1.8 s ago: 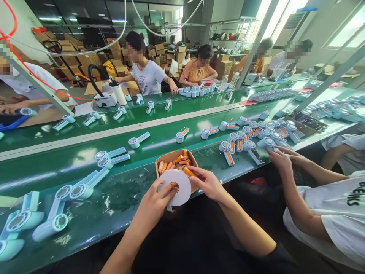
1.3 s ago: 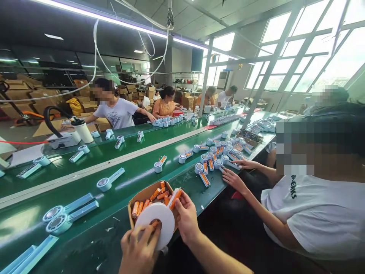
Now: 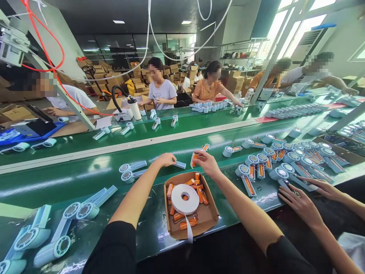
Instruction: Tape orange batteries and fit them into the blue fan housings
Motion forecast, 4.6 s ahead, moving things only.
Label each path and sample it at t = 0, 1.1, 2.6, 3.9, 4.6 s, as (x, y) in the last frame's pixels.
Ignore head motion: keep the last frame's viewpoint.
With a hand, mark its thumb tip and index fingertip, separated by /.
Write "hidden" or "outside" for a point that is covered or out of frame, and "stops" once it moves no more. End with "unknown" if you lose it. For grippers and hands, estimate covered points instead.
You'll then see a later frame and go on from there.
white tape roll: (185, 199) (185, 199) (170, 219) (163, 225) (168, 231)
orange battery: (194, 160) hidden (222, 163) stops
orange battery: hidden hidden (191, 206) (197, 196) (184, 215)
blue fan housing: (176, 163) (180, 162) (215, 161) stops
left hand: (177, 164)/(175, 163) (185, 158)/(183, 155) (162, 230)/(169, 223) (157, 244)/(167, 228) (160, 248)/(172, 233)
right hand: (193, 160)/(193, 153) (188, 163)/(184, 162) (179, 226)/(189, 200) (193, 204)/(194, 190) (192, 223)/(183, 221)

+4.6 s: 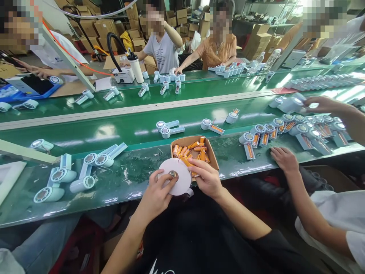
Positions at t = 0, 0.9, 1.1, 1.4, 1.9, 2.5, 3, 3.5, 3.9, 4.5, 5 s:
white tape roll: (174, 177) (197, 178) (193, 158) (191, 160) (191, 160) (191, 160) (191, 160) (191, 160) (191, 160) (180, 158) (160, 162)
orange battery: (189, 165) (244, 137) (222, 143) (218, 137) (196, 124) (197, 127) (203, 124) (199, 128) (203, 127) (214, 126) (214, 126)
blue fan housing: (172, 131) (172, 131) (172, 131) (182, 128) (188, 131) (188, 131) (191, 131) (194, 131) (198, 130) (208, 127) (208, 127)
left hand: (166, 188)/(177, 178) (198, 192)/(201, 176) (194, 167)/(195, 155) (181, 134)/(181, 134) (181, 138)/(182, 139) (188, 130)/(186, 131) (191, 131)/(188, 130) (194, 130)/(191, 128) (197, 126)/(195, 125) (182, 172)/(186, 159) (165, 175)/(161, 165)
right hand: (195, 172)/(187, 169) (235, 138)/(243, 133) (222, 146)/(229, 136) (215, 141)/(220, 140) (192, 128)/(191, 123) (195, 133)/(191, 129) (200, 126)/(199, 123) (198, 134)/(194, 132) (195, 134)/(194, 135) (197, 156)/(197, 161) (185, 172)/(185, 170)

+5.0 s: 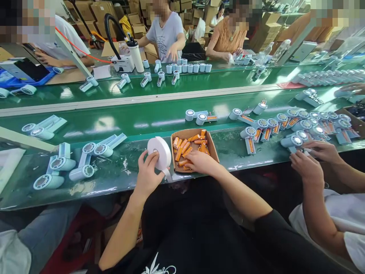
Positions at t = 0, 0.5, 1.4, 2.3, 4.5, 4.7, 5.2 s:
white tape roll: (159, 154) (165, 160) (169, 164) (188, 171) (190, 156) stops
orange battery: hidden (193, 149) (203, 142) (219, 127) (201, 118) (202, 118) (203, 113)
blue fan housing: (194, 115) (194, 115) (194, 115) (194, 115) (193, 122) (194, 122) (198, 116)
left hand: (164, 167)/(160, 156) (161, 173)/(166, 162) (161, 177)/(170, 168) (182, 179)/(189, 167) (196, 130)/(196, 128) (198, 126)/(197, 124) (201, 118)/(198, 116)
right hand: (184, 165)/(183, 163) (193, 149)/(189, 147) (203, 141)/(198, 134) (218, 127)/(217, 126) (202, 119)/(203, 117) (203, 120)/(204, 117) (197, 126)/(196, 124)

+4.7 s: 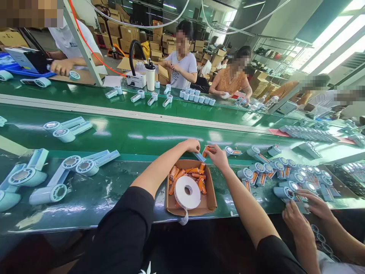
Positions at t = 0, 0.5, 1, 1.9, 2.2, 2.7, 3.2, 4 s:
white tape roll: (188, 192) (188, 192) (188, 192) (182, 192) (182, 193) (152, 193) (162, 208) (167, 207)
orange battery: (206, 151) (211, 147) (216, 143) (232, 160) stops
orange battery: hidden hidden hidden hidden hidden hidden (193, 183) (191, 208)
blue fan housing: (197, 155) (205, 151) (214, 146) (233, 169) stops
left hand: (198, 154)/(197, 153) (202, 147)/(200, 144) (200, 148)/(201, 142) (171, 203)/(180, 192) (174, 208)/(181, 194) (146, 206)/(154, 196) (152, 221)/(159, 207) (160, 212)/(169, 212)
right hand: (205, 151)/(205, 148) (197, 155)/(197, 153) (218, 161)/(214, 162) (227, 189)/(218, 198) (217, 192)/(210, 197) (171, 234)/(173, 230) (193, 191)/(190, 184) (189, 215)/(183, 199)

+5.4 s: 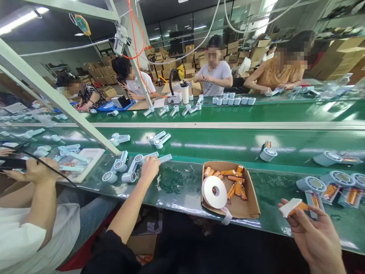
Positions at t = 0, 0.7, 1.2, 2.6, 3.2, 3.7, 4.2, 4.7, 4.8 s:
white tape roll: (214, 192) (214, 192) (214, 192) (214, 189) (195, 193) (187, 197) (199, 199) (201, 197) (203, 196)
orange battery: (293, 207) (234, 139) (231, 143) (255, 156) stops
orange battery: hidden hidden hidden hidden hidden (235, 172) (223, 199) (221, 203) (225, 202)
blue fan housing: (159, 161) (221, 150) (223, 150) (248, 155) stops
left hand: (161, 162)/(164, 165) (215, 149)/(215, 152) (219, 150)/(218, 154) (207, 204)/(212, 195) (193, 210)/(194, 197) (186, 213)/(187, 201) (194, 214)/(200, 204) (193, 207)/(203, 203) (195, 206)/(204, 202)
right hand: (293, 205)/(303, 204) (226, 148)/(226, 143) (225, 156)/(221, 152) (232, 165)/(229, 164) (208, 242)/(205, 240) (228, 174)/(226, 169) (219, 207)/(216, 194) stops

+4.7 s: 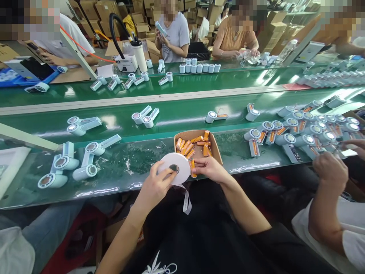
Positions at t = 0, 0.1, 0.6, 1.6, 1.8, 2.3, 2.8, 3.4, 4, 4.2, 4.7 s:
white tape roll: (174, 168) (176, 167) (176, 175) (147, 147) (147, 147) (147, 147) (147, 147) (147, 147) (145, 161) (137, 162) (113, 163)
orange battery: (193, 167) (196, 166) (227, 129) (221, 152) (204, 128) (185, 121) hidden hidden hidden hidden (198, 123)
blue fan housing: (151, 118) (151, 118) (151, 118) (177, 117) (178, 119) (179, 121) (182, 120) stops
left hand: (169, 179)/(177, 173) (171, 178)/(179, 172) (179, 181)/(179, 173) (171, 127)/(172, 126) (176, 126)/(174, 125) (180, 121)/(178, 121) (183, 120)/(180, 119) (181, 120)/(183, 118) (152, 172)/(153, 158) (148, 171)/(150, 162) (149, 167)/(142, 159)
right hand: (190, 172)/(186, 165) (191, 170)/(187, 163) (221, 133)/(223, 130) (223, 154)/(228, 144) (203, 130)/(205, 119) (184, 123)/(179, 119) (182, 129)/(180, 125) (184, 128)/(183, 126) (190, 125)/(190, 125) (180, 130)/(181, 129) (179, 167)/(179, 163)

